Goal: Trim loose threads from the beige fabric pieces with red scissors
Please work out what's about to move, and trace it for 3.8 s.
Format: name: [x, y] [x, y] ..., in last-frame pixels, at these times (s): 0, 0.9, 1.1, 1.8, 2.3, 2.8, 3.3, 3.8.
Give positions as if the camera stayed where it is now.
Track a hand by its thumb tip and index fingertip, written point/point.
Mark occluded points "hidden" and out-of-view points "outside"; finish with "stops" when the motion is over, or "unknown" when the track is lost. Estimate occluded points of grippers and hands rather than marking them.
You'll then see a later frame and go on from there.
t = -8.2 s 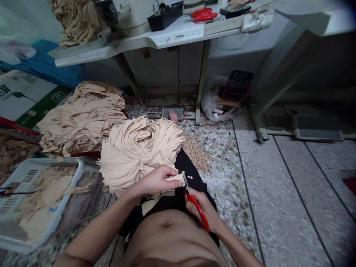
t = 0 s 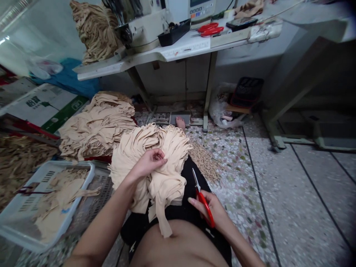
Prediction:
red-handled scissors: [201, 198] [201, 206] [199, 203] [201, 208] [200, 207] [204, 196] [205, 198] [201, 195]
beige fabric piece: [165, 154] [181, 172] [181, 174] [182, 179] [183, 187] hidden hidden hidden
beige fabric piece: hidden hidden hidden hidden hidden hidden [178, 152] [174, 161]
left hand: [169, 161]/[165, 158] [191, 177]/[184, 179] [191, 178]/[186, 180] [192, 186]/[187, 189] [194, 194]/[188, 197] [171, 176]/[170, 177] [182, 158]/[179, 156] [175, 163]/[175, 163]
right hand: [189, 201]/[200, 207] [192, 203]/[193, 209] [188, 201]/[193, 206] [191, 205]/[196, 214] [188, 207]/[197, 213] [190, 197]/[201, 202] [191, 198]/[201, 205] [188, 196]/[197, 201]

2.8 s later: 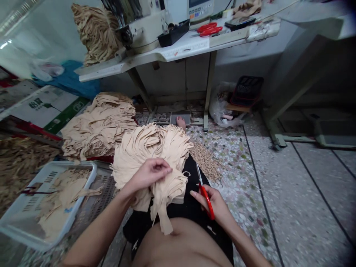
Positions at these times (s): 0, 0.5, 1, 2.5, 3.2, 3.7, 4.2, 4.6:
red-handled scissors: [205, 194] [205, 195] [202, 192] [202, 203] [206, 206] [206, 205] [206, 194] [204, 194]
beige fabric piece: hidden [179, 150] [175, 159] [183, 172] [187, 180] [187, 192] hidden hidden
left hand: [172, 173]/[171, 174] [183, 156]/[180, 153] [176, 161]/[176, 161] [191, 174]/[189, 177] [197, 182]/[192, 185] [195, 196]/[190, 198] [175, 199]/[177, 196] [173, 158]/[171, 159]
right hand: [191, 194]/[202, 200] [192, 195]/[202, 201] [189, 193]/[198, 198] [196, 200]/[194, 207] [199, 202]/[200, 212] [195, 205]/[203, 212] [195, 194]/[202, 202] [191, 193]/[200, 200]

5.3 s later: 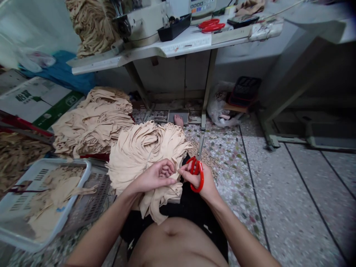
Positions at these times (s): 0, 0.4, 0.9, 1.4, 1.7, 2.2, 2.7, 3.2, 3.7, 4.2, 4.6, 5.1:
red-handled scissors: [196, 168] [205, 169] [207, 169] [193, 194] [194, 194] [196, 200] [196, 202] [199, 193] [198, 193] [199, 197] [199, 204] [199, 203]
beige fabric piece: [175, 171] [179, 167] [176, 171] [175, 164] [176, 168] [180, 172] [183, 181] hidden hidden hidden hidden hidden
beige fabric piece: hidden hidden hidden hidden hidden hidden hidden hidden [168, 151] [179, 168] [181, 170] [181, 174]
left hand: [176, 183]/[175, 172] [181, 173]/[177, 170] [183, 174]/[180, 174] [181, 167]/[179, 168] [184, 172]/[181, 173] [187, 179]/[184, 181] [192, 187]/[184, 190] [165, 225]/[172, 216] [171, 155]/[168, 154] [182, 175]/[177, 172] [187, 178]/[180, 180] [189, 180]/[184, 183]
right hand: [179, 170]/[189, 171] [188, 170]/[196, 171] [189, 168]/[197, 170] [184, 195]/[190, 197] [182, 191]/[191, 197] [187, 198]/[192, 205] [185, 202]/[195, 208] [186, 196]/[197, 200] [186, 194]/[195, 200] [191, 196]/[195, 203] [191, 201]/[192, 209] [186, 201]/[198, 206]

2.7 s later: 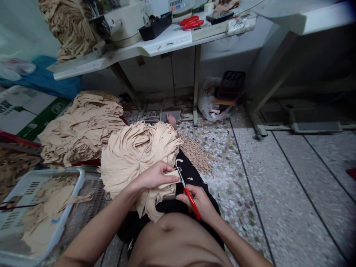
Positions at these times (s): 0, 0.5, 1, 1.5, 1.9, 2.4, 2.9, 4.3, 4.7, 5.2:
red-handled scissors: [188, 194] [191, 186] [190, 186] [191, 189] [190, 196] [190, 195] [190, 198] [195, 192] [191, 187] [193, 188]
beige fabric piece: hidden hidden [158, 149] [168, 164] [170, 166] [170, 169] [173, 176] [151, 212] hidden hidden
left hand: [181, 180]/[174, 185] [158, 220]/[165, 211] [161, 153]/[158, 151] [170, 170]/[166, 168] [175, 172]/[170, 175] [177, 174]/[174, 178] [181, 182]/[177, 186] [167, 213]/[166, 210] [156, 167]/[157, 167] [161, 166]/[159, 160]
right hand: [177, 196]/[188, 201] [179, 191]/[189, 193] [178, 189]/[188, 193] [182, 189]/[187, 196] [182, 194]/[184, 201] [178, 194]/[189, 198] [180, 198]/[188, 202] [183, 193]/[193, 199] [180, 191]/[189, 195] [180, 190]/[189, 195]

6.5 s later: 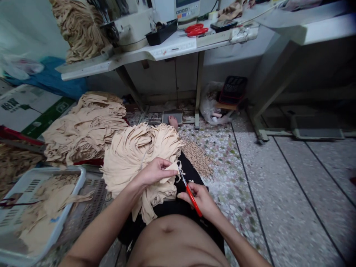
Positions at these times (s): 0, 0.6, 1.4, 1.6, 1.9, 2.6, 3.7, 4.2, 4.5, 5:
red-handled scissors: [190, 194] [190, 195] [192, 195] [193, 197] [189, 193] [200, 187] [197, 184] [195, 199] stops
beige fabric piece: [172, 168] [175, 174] [175, 177] [174, 172] [173, 173] [150, 214] hidden hidden hidden hidden
left hand: [180, 173]/[171, 177] [182, 179]/[178, 182] [183, 182]/[177, 185] [182, 175]/[172, 180] [184, 176]/[175, 181] [167, 216]/[169, 214] [181, 175]/[178, 173] [181, 170]/[180, 170] [183, 178]/[180, 180] [184, 176]/[181, 176]
right hand: [179, 194]/[190, 198] [179, 194]/[189, 199] [181, 195]/[192, 202] [182, 195]/[190, 196] [181, 193]/[191, 194] [194, 182]/[195, 193] [188, 181]/[192, 193] [186, 199]/[192, 204] stops

